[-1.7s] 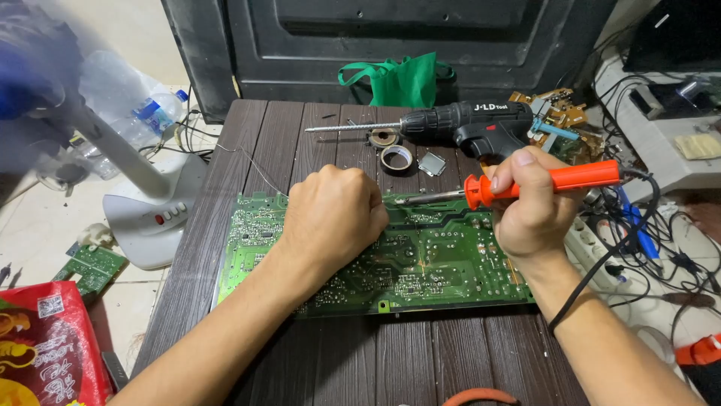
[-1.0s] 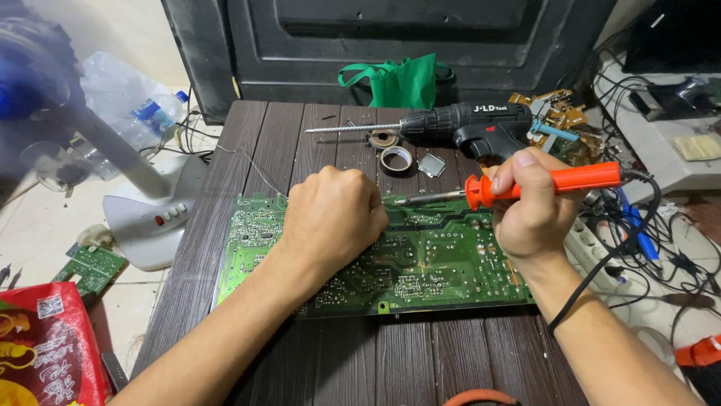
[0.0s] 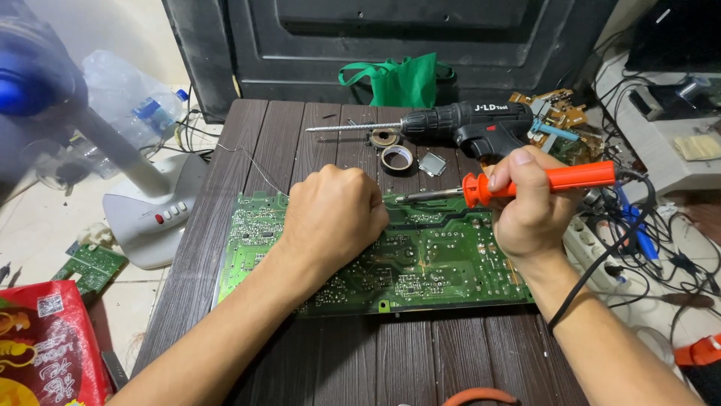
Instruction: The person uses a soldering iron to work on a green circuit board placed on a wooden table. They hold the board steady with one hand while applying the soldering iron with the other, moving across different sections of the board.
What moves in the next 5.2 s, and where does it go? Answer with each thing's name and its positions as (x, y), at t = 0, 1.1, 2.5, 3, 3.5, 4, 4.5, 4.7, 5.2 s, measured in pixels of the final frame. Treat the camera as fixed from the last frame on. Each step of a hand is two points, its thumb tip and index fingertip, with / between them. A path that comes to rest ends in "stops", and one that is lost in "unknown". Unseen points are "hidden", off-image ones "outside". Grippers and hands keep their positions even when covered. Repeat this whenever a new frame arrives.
orange soldering iron: (502, 185) (504, 187) (503, 185) (505, 187) (504, 184) (505, 185) (518, 182) stops
right hand: (520, 153)/(504, 191) (520, 152)/(507, 191) (520, 150)/(504, 191) (519, 152)/(506, 196) (519, 150)/(503, 189) (518, 151)/(506, 191) (537, 158)/(513, 187) (537, 159)/(511, 185) (534, 147)/(514, 187)

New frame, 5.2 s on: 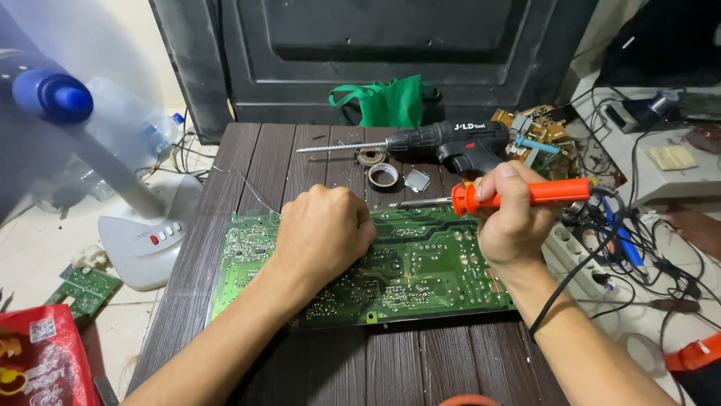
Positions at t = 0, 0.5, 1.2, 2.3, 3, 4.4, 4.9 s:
thin silver solder wire: (255, 192) (256, 196) (249, 190) (255, 195) (249, 188) (236, 178) (232, 176)
left hand: (357, 224)/(356, 228) (365, 226)/(359, 227) (358, 225)/(353, 226) (374, 251)/(371, 252) (352, 249)/(353, 244) (329, 222)/(323, 218) (324, 233)/(321, 226)
right hand: (506, 164)/(491, 201) (497, 166)/(476, 198) (503, 173)/(477, 204) (501, 175)/(476, 205) (502, 161)/(478, 193) (499, 164)/(475, 191) (500, 163)/(474, 189)

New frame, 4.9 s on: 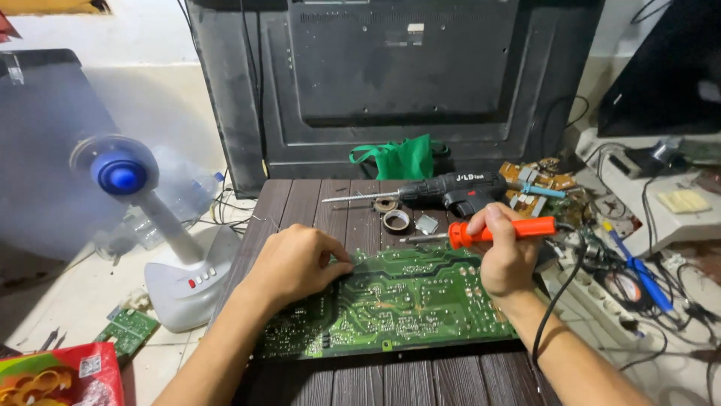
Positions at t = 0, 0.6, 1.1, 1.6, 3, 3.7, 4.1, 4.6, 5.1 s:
orange soldering iron: (477, 232) (478, 233) (458, 231) (434, 232) (449, 227) (447, 231) (450, 230) (444, 236) (441, 240)
thin silver solder wire: (270, 222) (260, 240) (331, 261) (332, 254) (326, 248) (320, 251) (328, 251) (325, 246) (324, 245)
left hand: (344, 269)/(342, 264) (347, 264)/(347, 260) (344, 269)/(350, 263) (344, 260)/(349, 255) (357, 247)/(350, 245) (342, 252)/(342, 251) (345, 252)/(344, 250) (343, 245)/(340, 245) (340, 243)/(337, 243)
right hand: (491, 205)/(472, 229) (498, 203)/(477, 227) (464, 219)/(453, 234) (428, 231)/(423, 226) (463, 216)/(446, 225) (451, 217)/(442, 226) (455, 216)/(446, 227) (444, 218)/(432, 231) (440, 218)/(431, 233)

